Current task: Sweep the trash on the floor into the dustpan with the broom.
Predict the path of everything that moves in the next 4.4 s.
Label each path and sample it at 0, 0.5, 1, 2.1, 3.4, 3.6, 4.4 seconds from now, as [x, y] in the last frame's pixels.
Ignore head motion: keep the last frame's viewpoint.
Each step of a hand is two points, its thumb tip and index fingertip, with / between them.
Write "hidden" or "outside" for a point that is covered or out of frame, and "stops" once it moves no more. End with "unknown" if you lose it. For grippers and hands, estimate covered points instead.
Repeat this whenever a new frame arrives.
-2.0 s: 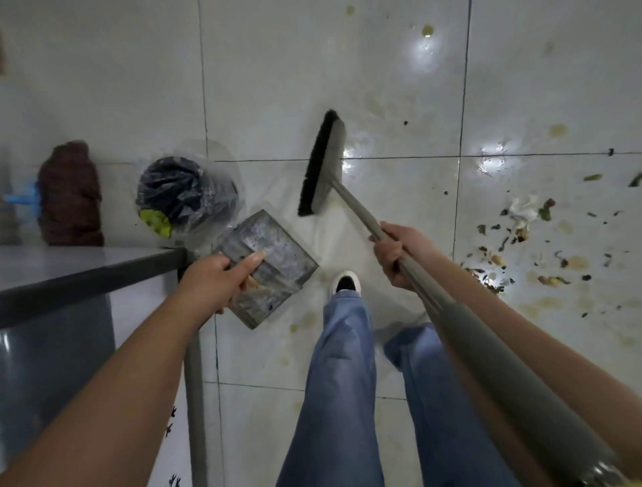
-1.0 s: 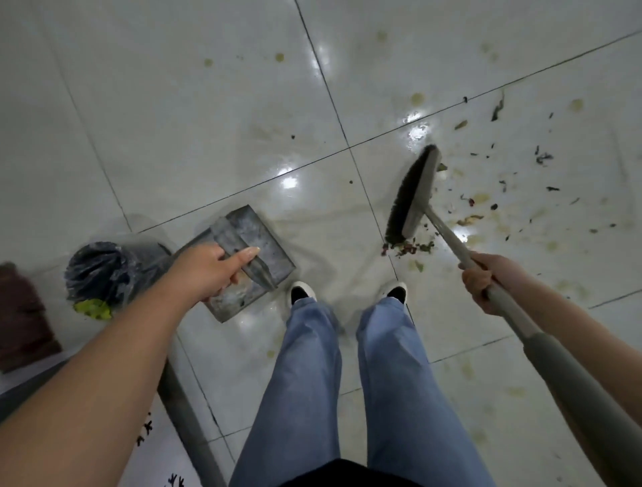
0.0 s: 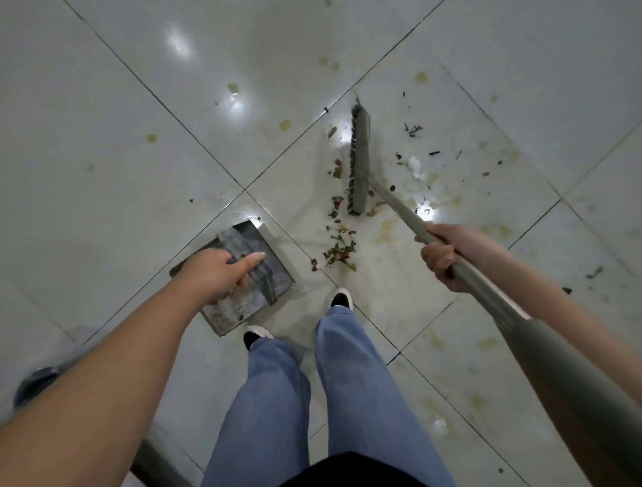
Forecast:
gray broom with yellow handle tip: [419, 227] [561, 208] [452, 246] [432, 263] outside outside outside
gray metal dustpan: [239, 276] [347, 216] [337, 209] [300, 228] outside outside outside
pile of food scraps and tissue: [343, 221] [438, 194] [438, 194] [358, 229] [363, 223] stops
left hand: [263, 250]/[239, 282] [354, 185]/[324, 217] [355, 197]/[324, 217] [332, 228]/[295, 245] outside outside outside
right hand: [419, 226]/[419, 239] [557, 216]/[559, 229] [447, 263]/[449, 270] [440, 275]/[442, 287] outside outside outside

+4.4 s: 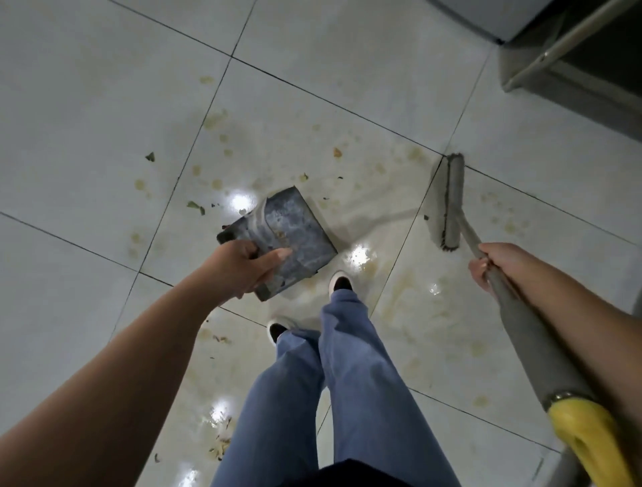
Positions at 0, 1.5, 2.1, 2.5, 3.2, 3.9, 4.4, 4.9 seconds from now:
gray broom with yellow handle tip: [473, 243] [192, 271] [135, 174] [130, 168] [105, 240] [135, 403] [177, 442] [161, 468]
gray metal dustpan: [283, 242] [100, 366] [62, 385] [52, 358] [114, 449] outside outside outside
left hand: [288, 250]/[266, 277] [65, 369]/[77, 407] [23, 403]/[57, 426] [47, 378]/[86, 406] [125, 454]/[154, 480] outside outside outside
right hand: [477, 248]/[484, 256] [204, 277]/[203, 286] [140, 186]/[146, 190] [135, 170]/[146, 175] [118, 234]/[120, 239] [146, 392]/[140, 401] [187, 430]/[183, 441] [171, 458]/[169, 466]

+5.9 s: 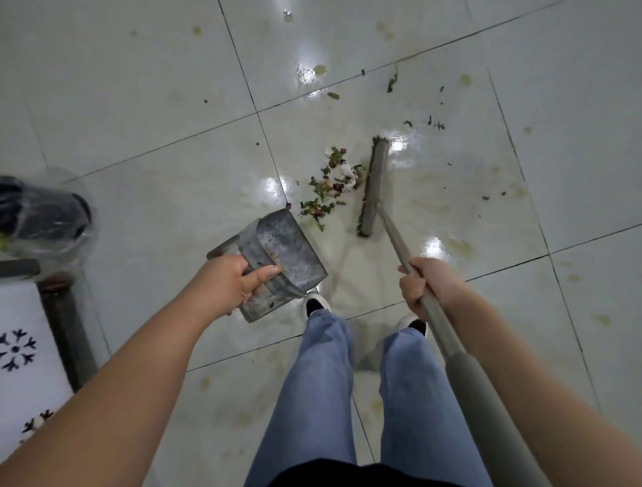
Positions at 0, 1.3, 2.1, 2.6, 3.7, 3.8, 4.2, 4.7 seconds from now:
gray broom with yellow handle tip: [405, 259] [639, 204] [556, 160] [449, 144] [475, 28] [460, 45] [443, 1] [394, 96]
gray metal dustpan: [272, 263] [518, 106] [417, 98] [332, 110] [373, 23] [366, 27] [333, 67] [280, 124]
left hand: [276, 263]/[255, 291] [514, 111]/[484, 127] [416, 79]/[389, 101] [323, 92]/[300, 117] [366, 19]/[356, 49] [360, 19]/[350, 51] [327, 67]/[319, 97] [257, 119]/[251, 153]
right hand: [405, 261]/[405, 269] [631, 215]/outside [546, 173]/[558, 180] [444, 155]/[459, 159] [479, 44]/[486, 38] [466, 60]/[474, 57] [448, 11]/[449, 6] [403, 102]/[396, 103]

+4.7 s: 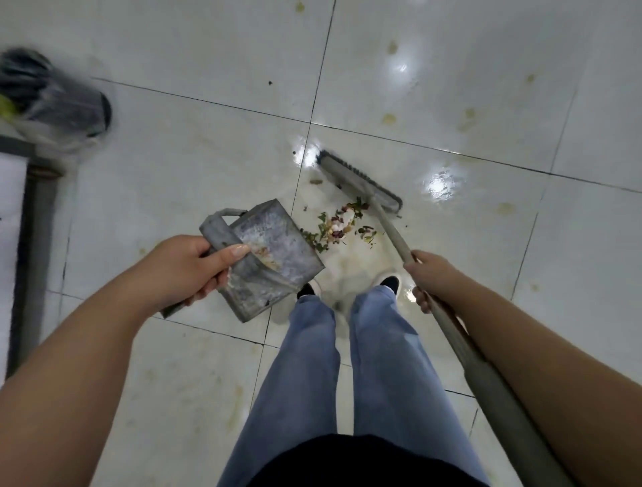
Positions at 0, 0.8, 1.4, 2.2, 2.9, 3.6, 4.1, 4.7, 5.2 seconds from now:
gray broom with yellow handle tip: [404, 251] [373, 269] [385, 211] [622, 154] [435, 209] [275, 156] [339, 245] [353, 263] [316, 443]
gray metal dustpan: [264, 259] [151, 268] [220, 225] [510, 42] [226, 170] [117, 297] [126, 305] [160, 405] outside
left hand: [246, 243]/[218, 279] [134, 241]/[106, 277] [214, 189]/[177, 223] [491, 0]/[456, 28] [189, 139]/[165, 174] [104, 293]/[93, 327] [101, 313]/[93, 350] [117, 431]/[123, 480] outside
right hand: [408, 262]/[402, 259] [375, 284]/[372, 287] [379, 219]/[379, 237] [616, 169]/[621, 170] [435, 225]/[438, 230] [281, 168]/[288, 178] [357, 255]/[367, 263] [366, 268]/[376, 274] [328, 438]/[336, 463]

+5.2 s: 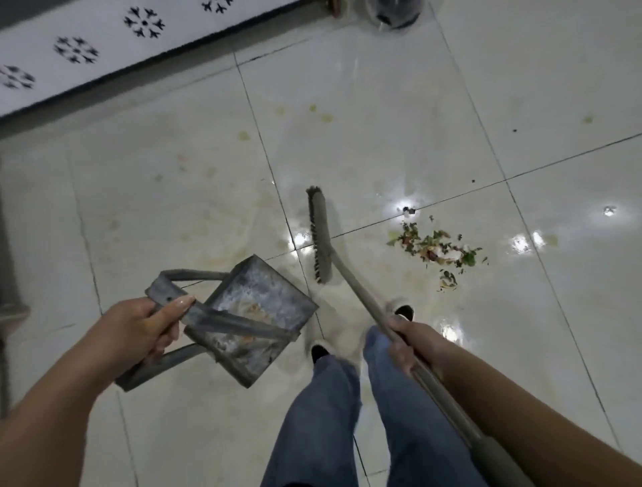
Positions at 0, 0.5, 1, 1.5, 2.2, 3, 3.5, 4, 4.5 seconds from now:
gray broom with yellow handle tip: [379, 315] [390, 331] [410, 334] [507, 344] [572, 320] [539, 242] [542, 258] [582, 252] [552, 265]
gray metal dustpan: [250, 319] [222, 368] [323, 352] [336, 350] [410, 267] [349, 220] [385, 193] [405, 216] [396, 224]
pile of food scraps and tissue: [436, 249] [436, 249] [436, 249] [436, 249] [456, 249] [448, 208] [453, 212] stops
left hand: [188, 291]/[168, 334] [196, 367]/[183, 413] [281, 349]/[274, 390] [310, 342]/[301, 379] [409, 269]/[380, 285] [362, 234]/[335, 240] [391, 213]/[368, 216] [404, 215]/[388, 223] [395, 217]/[363, 239]
right hand: [385, 324]/[388, 339] [393, 336]/[398, 345] [415, 334]/[425, 350] [523, 365]/[516, 379] [574, 329]/[586, 330] [538, 254]/[546, 271] [552, 268]/[557, 282] [588, 267]/[586, 271] [548, 274]/[547, 281]

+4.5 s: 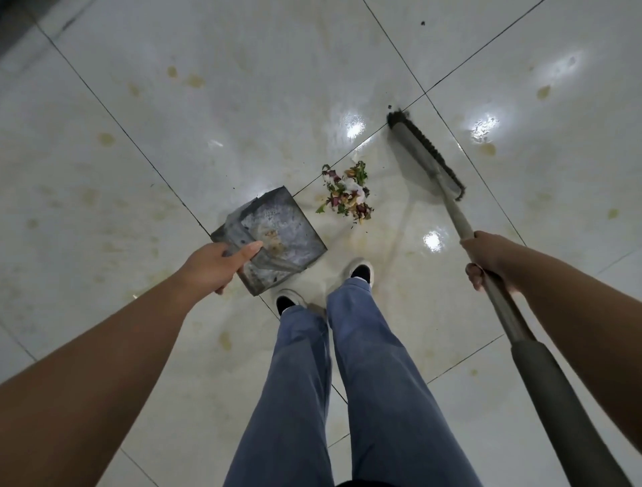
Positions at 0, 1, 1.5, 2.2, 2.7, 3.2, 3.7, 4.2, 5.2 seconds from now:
gray broom with yellow handle tip: [463, 229] [378, 285] [390, 327] [398, 296] [408, 273] [416, 274] [523, 327] [455, 226] [468, 147]
gray metal dustpan: [270, 240] [258, 253] [242, 263] [215, 273] [214, 265] [220, 300] [244, 459] [328, 422] [405, 335]
pile of food scraps and tissue: [346, 192] [317, 214] [271, 248] [252, 237] [227, 238] [236, 268] [245, 349] [323, 372] [396, 324]
left hand: [261, 237]/[239, 270] [271, 233]/[250, 262] [229, 278]/[219, 303] [149, 316]/[145, 336] [240, 375]/[247, 385] [245, 363]/[252, 375] outside [335, 474]/[359, 471] [402, 352]/[432, 369]
right hand: [461, 241]/[461, 251] [379, 297]/[375, 312] [396, 335]/[380, 336] [404, 302]/[417, 327] [419, 276]/[442, 291] [424, 275]/[446, 286] [516, 296]/[596, 371] [462, 220]/[490, 225] [482, 143]/[500, 142]

